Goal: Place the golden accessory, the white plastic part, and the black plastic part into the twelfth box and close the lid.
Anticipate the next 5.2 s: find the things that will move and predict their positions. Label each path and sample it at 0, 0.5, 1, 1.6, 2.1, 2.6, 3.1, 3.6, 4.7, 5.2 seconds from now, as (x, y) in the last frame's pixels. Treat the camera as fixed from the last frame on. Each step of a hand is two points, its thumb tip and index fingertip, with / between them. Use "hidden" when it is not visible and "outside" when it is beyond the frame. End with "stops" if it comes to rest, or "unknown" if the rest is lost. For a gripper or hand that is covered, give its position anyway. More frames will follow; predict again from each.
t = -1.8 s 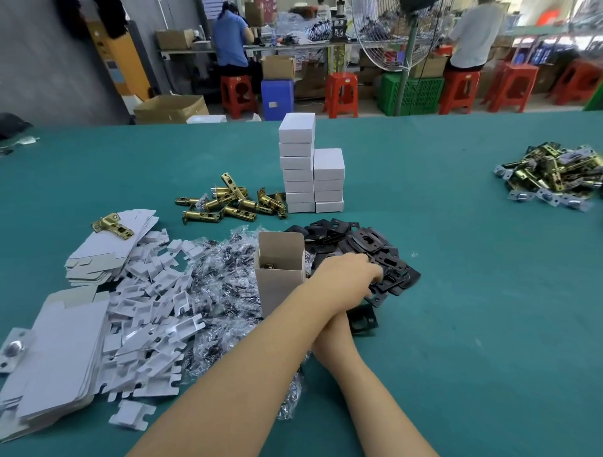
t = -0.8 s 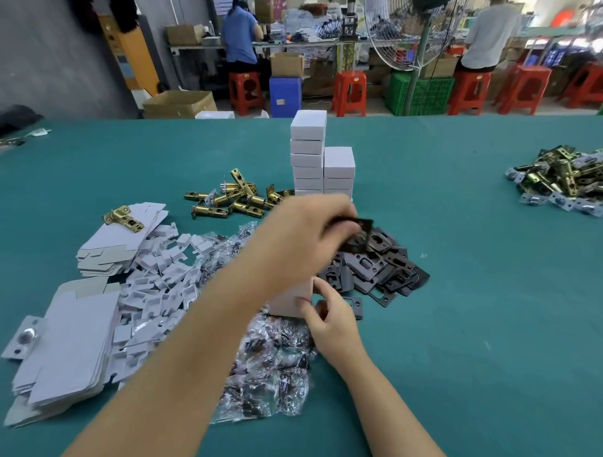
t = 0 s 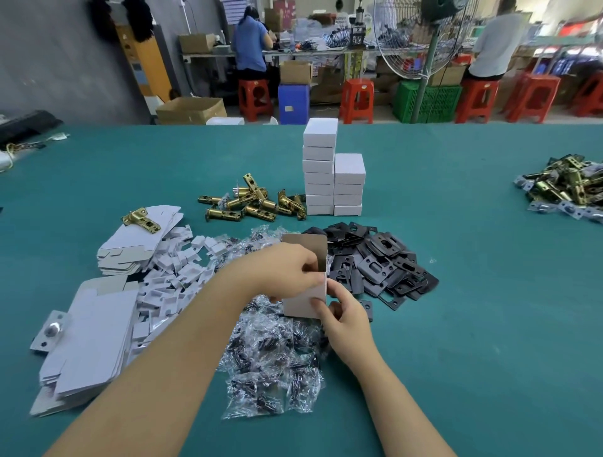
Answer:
small white cardboard box: (306, 280) (322, 272) (319, 271) (318, 272) (316, 273) (317, 276) (321, 276) (322, 276) (324, 290) (322, 295)
small clear bag of screws: hidden hidden (277, 294) (268, 253) (296, 226) hidden hidden hidden hidden hidden
left hand: (322, 273)/(310, 280) (267, 241)/(270, 247) (281, 300)/(283, 288) (257, 244)/(263, 247) (290, 224)/(292, 217) (324, 244)/(332, 249) (291, 236)/(298, 223) (314, 253)/(321, 241) (322, 276)/(325, 257) (324, 274)/(330, 261)
right hand: (313, 297)/(314, 280) (328, 290)/(333, 277) (327, 289)/(330, 276) (326, 291)/(330, 276) (323, 293)/(326, 276) (321, 292)/(324, 274) (335, 290)/(336, 260) (334, 291)/(334, 263) (342, 283)/(343, 258) (345, 280)/(340, 269)

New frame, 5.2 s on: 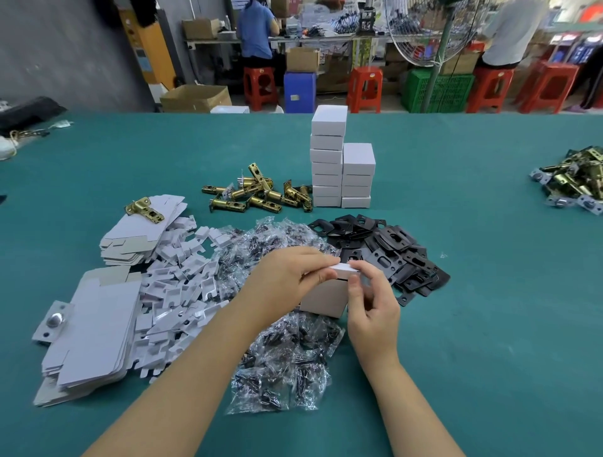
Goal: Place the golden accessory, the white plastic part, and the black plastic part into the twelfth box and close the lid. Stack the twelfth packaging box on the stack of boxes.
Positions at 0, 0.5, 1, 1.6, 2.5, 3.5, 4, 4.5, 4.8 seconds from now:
small white cardboard box: (330, 290) (329, 289) (329, 285) (337, 257) (366, 139) (358, 147) stops
left hand: (332, 268)/(338, 255) (327, 272)/(338, 256) (321, 280)/(335, 246) (307, 266)/(328, 241) (281, 238)/(285, 229) stops
right hand: (354, 275)/(349, 264) (355, 276)/(347, 261) (351, 281)/(345, 269) (379, 244)/(341, 257) (380, 143)/(385, 143) (367, 151)/(372, 154) (378, 155)/(378, 141) (362, 144)/(367, 142) (365, 148)/(368, 143)

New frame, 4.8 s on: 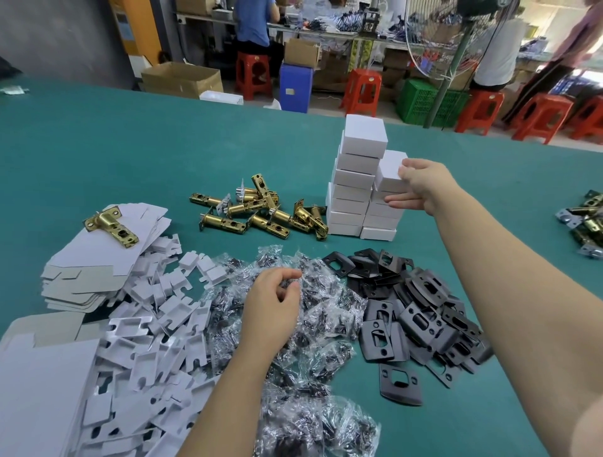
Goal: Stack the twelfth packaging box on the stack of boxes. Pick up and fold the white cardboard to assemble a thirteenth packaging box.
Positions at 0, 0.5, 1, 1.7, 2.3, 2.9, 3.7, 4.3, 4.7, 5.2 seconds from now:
white folding cardboard box: (41, 398) (41, 398) (41, 398) (41, 398) (41, 381) (3, 406) (371, 381) (373, 395) (376, 413) (377, 398)
left hand: (293, 280)/(301, 270) (293, 280)/(300, 271) (311, 259)/(316, 252) (97, 370)/(68, 352) (95, 362)/(74, 351) (65, 365)/(82, 367) (351, 364)/(355, 295) (395, 384)/(350, 371) (401, 401)/(337, 372) (355, 371)/(340, 289)
right hand: (400, 174)/(401, 166) (404, 169)/(424, 167) (340, 384)/(338, 360) (358, 392)/(349, 381) (362, 392)/(352, 386) (369, 390)/(357, 380) (403, 358)/(376, 344) (405, 386)/(370, 358) (403, 402)/(358, 342) (389, 382)/(375, 347)

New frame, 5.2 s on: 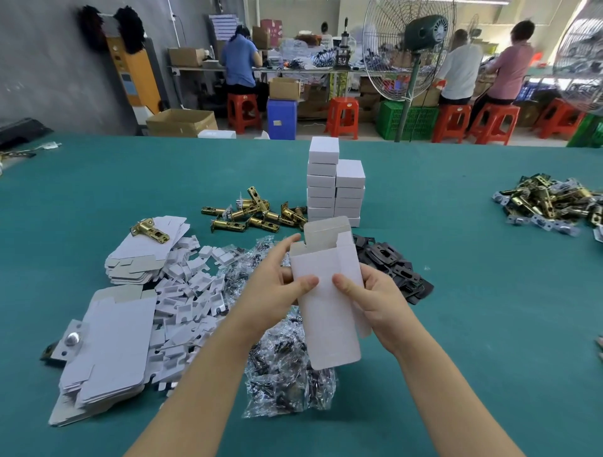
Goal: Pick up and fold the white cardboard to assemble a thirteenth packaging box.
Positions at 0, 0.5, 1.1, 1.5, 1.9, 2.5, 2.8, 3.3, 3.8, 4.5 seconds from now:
white folding cardboard box: (329, 294) (320, 301) (319, 319) (325, 332) (320, 337) (329, 319) (333, 322) (338, 328) (340, 323) (331, 282)
left hand: (314, 279)/(303, 235) (308, 273)/(292, 238) (301, 276)/(306, 271) (304, 275)/(311, 268) (315, 277)/(326, 263) (298, 259)/(310, 251) (300, 260)/(317, 255) (289, 274)/(319, 259) (301, 276)/(321, 256) (312, 310)/(320, 292)
right hand: (330, 276)/(327, 268) (334, 281)/(331, 250) (334, 284)/(330, 270) (336, 282)/(333, 267) (325, 288)/(324, 260) (331, 292)/(322, 266) (331, 293)/(321, 269) (336, 294)/(324, 272) (336, 292)/(327, 276) (332, 304)/(332, 280)

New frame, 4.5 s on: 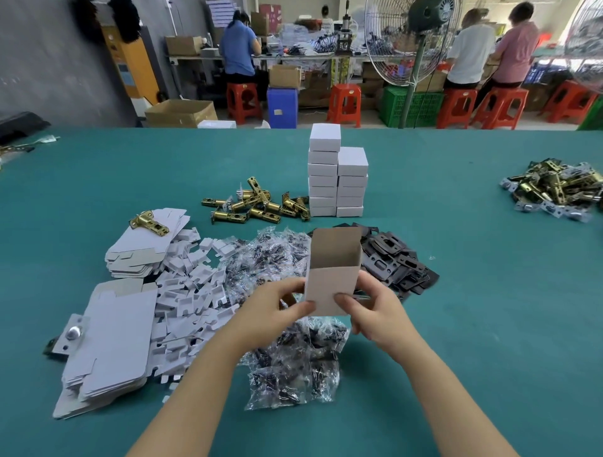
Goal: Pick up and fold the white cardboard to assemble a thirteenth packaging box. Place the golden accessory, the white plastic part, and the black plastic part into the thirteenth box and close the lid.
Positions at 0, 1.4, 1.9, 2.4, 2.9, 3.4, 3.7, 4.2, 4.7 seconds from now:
golden door latch: (230, 217) (237, 204) (346, 210) (344, 247) (336, 254) (330, 260) (330, 259) (332, 257) hidden
white plastic clip: hidden hidden hidden hidden hidden hidden (211, 269) (325, 231) (346, 258)
left hand: (314, 302)/(322, 283) (234, 207)/(234, 204) (326, 200)/(326, 191) (344, 251)/(351, 247) (329, 249)/(331, 255) (199, 268)/(211, 257) (202, 269)/(210, 267) (320, 224)/(323, 224) (343, 244)/(347, 249)
right hand: (334, 295)/(333, 271) (344, 293)/(342, 276) (346, 291)/(352, 263) (345, 289)/(350, 264) (349, 291)/(358, 268) (348, 291)/(355, 267) (347, 289)/(355, 265) (347, 287)/(355, 263) (346, 288)/(349, 267)

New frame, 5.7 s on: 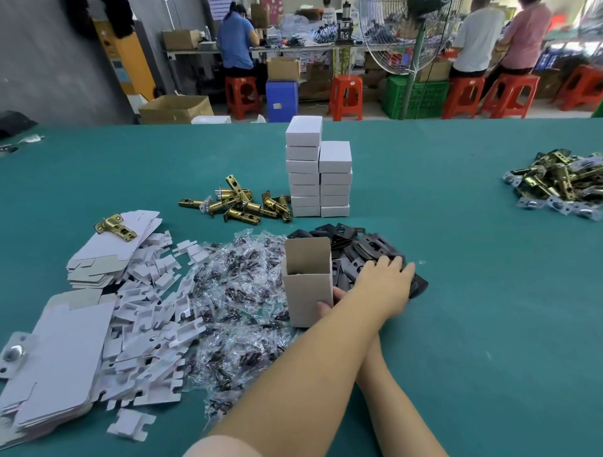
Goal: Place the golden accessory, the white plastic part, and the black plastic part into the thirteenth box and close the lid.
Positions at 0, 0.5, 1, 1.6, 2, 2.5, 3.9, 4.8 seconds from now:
white folding cardboard box: hidden hidden (303, 259) (309, 285) (309, 286) (311, 287) (319, 283) (319, 290)
black strike plate: hidden (418, 274) (358, 280) (277, 257) (306, 255) hidden hidden hidden
small clear bag of screws: hidden hidden hidden hidden hidden hidden (250, 291) (328, 260)
left hand: (395, 288)/(405, 260) (397, 266)/(403, 261) (354, 258)/(355, 266) (273, 253)/(290, 239) (305, 247)/(312, 243) (311, 269)/(318, 277) (247, 297)/(254, 276) (323, 246)/(321, 246)

